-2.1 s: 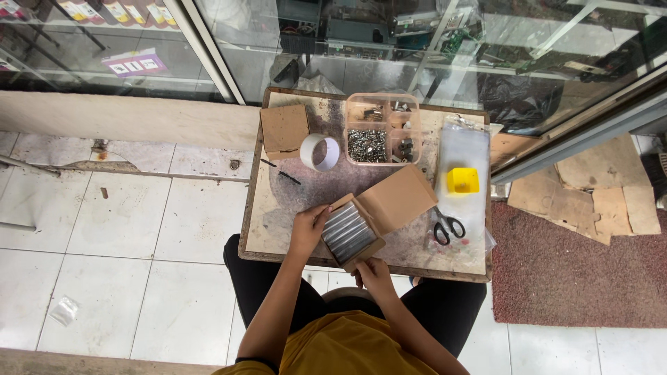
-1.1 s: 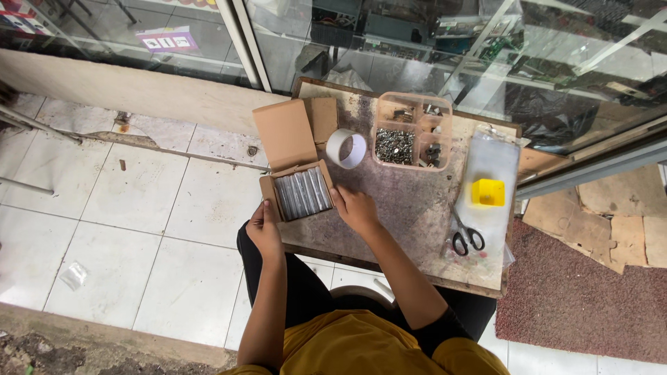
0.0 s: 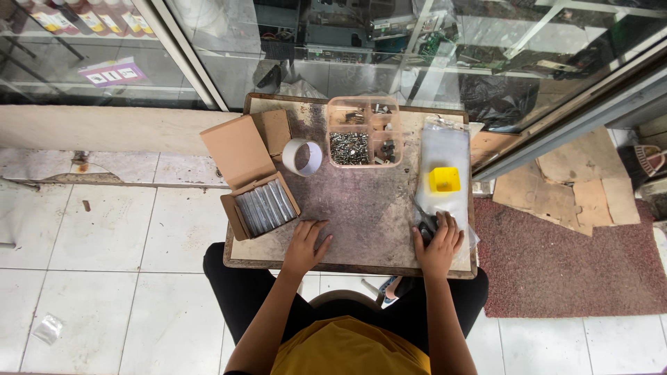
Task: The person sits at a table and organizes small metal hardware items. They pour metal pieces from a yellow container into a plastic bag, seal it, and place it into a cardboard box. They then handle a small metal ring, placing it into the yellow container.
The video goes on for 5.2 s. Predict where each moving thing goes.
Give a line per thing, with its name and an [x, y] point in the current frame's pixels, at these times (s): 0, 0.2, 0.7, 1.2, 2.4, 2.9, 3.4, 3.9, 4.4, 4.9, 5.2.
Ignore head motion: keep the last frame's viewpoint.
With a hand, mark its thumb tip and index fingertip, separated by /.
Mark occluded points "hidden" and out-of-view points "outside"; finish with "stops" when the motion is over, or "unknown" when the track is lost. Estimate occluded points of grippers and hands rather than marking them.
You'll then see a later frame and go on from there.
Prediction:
black-handled scissors: [427, 222] [427, 221] [399, 216] [399, 194] stops
small yellow container: [444, 180] [444, 180] [444, 180] [444, 179] [366, 209] [365, 208] [404, 205] [406, 224] [389, 227] [355, 217] [358, 204]
small clear plastic bag: hidden hidden hidden hidden [415, 220] [343, 248] [332, 244] [351, 247] [361, 199] [354, 245] [354, 239]
left hand: [329, 235]/[329, 223] [331, 236]/[329, 223] [330, 235]/[329, 223] [330, 235]/[328, 224] [339, 243]/[341, 233] [333, 244]/[340, 233] [312, 248]/[316, 238] [340, 236]/[346, 235] [359, 204]/[361, 195] [346, 252]/[347, 229] [349, 245]/[337, 219]
right hand: [414, 227]/[439, 214] [415, 228]/[441, 216] [385, 220]/[412, 212] [427, 188]/[448, 181] [415, 224]/[418, 215] [374, 226]/[372, 215] [420, 208]/[420, 201] [424, 226]/[422, 222] [407, 227]/[405, 222] [368, 213]/[367, 208] [374, 187]/[371, 178]

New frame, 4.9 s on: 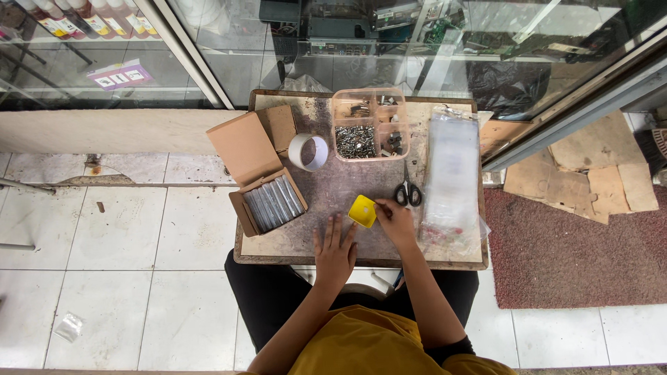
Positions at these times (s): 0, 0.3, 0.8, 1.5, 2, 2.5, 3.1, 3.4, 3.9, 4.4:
handful of small metal screws: hidden hidden hidden [353, 141] [338, 226] [339, 233] [337, 236] [332, 236] [329, 235] [334, 237]
left hand: [354, 245]/[355, 223] [358, 238]/[344, 212] [359, 236]/[345, 209] [356, 236]/[342, 211] [329, 213]/[340, 199] [335, 216]/[348, 202] [328, 223]/[346, 208] [322, 223]/[339, 208] [319, 222]/[336, 207] [324, 224]/[341, 209]
right hand: [376, 206]/[375, 201] [382, 179]/[378, 170] [351, 159]/[346, 143] [352, 145]/[350, 136] [340, 229]/[333, 221] [345, 229]/[341, 221] [364, 207]/[365, 203] [368, 198]/[369, 195] [377, 194]/[379, 191] [344, 228]/[342, 222]

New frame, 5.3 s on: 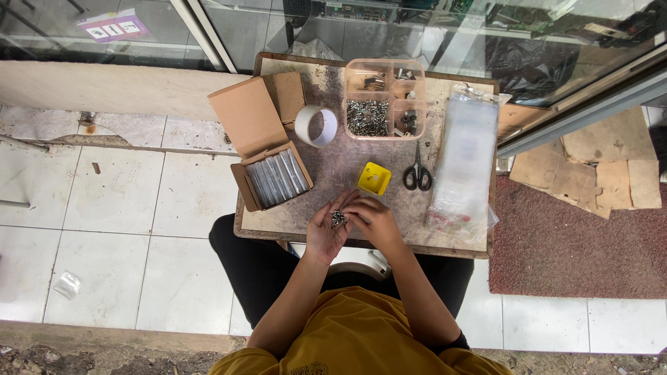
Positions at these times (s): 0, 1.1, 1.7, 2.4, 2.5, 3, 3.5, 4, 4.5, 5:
right hand: [347, 212]/[343, 210] [343, 217]/[341, 215] [346, 217]/[341, 206] [349, 209]/[347, 202] [361, 195]/[359, 188] [335, 215]/[331, 209] [337, 219]/[333, 211] [351, 205]/[348, 199] [336, 222]/[333, 212] [342, 219]/[339, 214]

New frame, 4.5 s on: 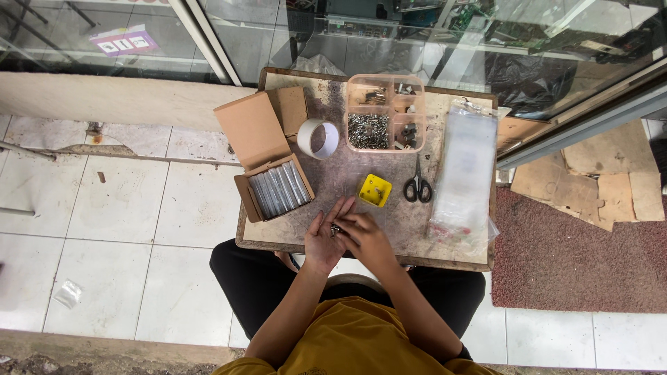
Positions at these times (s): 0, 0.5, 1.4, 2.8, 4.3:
right hand: [338, 233]/[334, 223] [344, 230]/[341, 226] [372, 195]/[371, 190] [349, 226]/[347, 219] [343, 222]/[341, 218]

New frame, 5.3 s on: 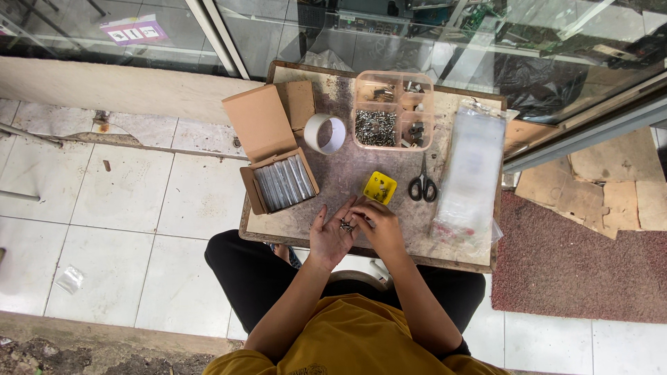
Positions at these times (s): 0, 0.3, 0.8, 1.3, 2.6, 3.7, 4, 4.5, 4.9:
left hand: [322, 208]/[354, 199] [324, 206]/[355, 197] [328, 207]/[358, 199] [324, 201]/[355, 191] [313, 197]/[349, 180] [315, 199]/[350, 182] [312, 200]/[345, 183] [315, 201]/[347, 184] [316, 202]/[350, 186]

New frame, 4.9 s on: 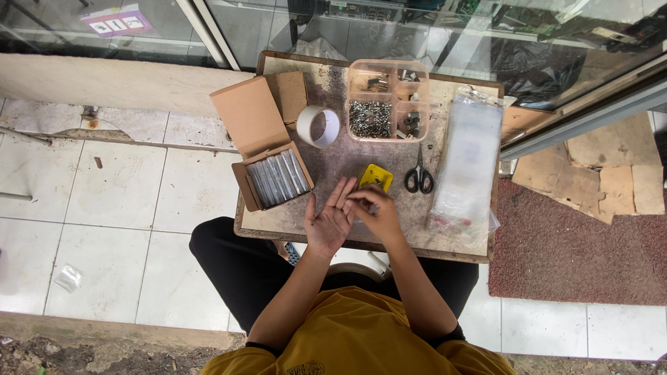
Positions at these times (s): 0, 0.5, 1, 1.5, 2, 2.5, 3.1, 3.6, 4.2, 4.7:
handful of small metal screws: hidden hidden hidden hidden [361, 136] [342, 193] [336, 206] stops
left hand: [311, 196]/[345, 179] [313, 194]/[344, 174] [316, 197]/[336, 183] [317, 196]/[329, 180] [342, 165]/[356, 153] [340, 179]/[344, 179] [330, 194]/[348, 182] [341, 199]/[352, 186] [340, 197]/[355, 190] [332, 193]/[352, 187]
right hand: [347, 202]/[348, 197] [344, 212]/[343, 207] [377, 127]/[377, 124] [362, 132]/[360, 126] [360, 140]/[356, 126] [349, 188]/[338, 184] [387, 180]/[381, 175] [362, 197]/[358, 188] [355, 204]/[357, 198] [344, 209]/[340, 200]

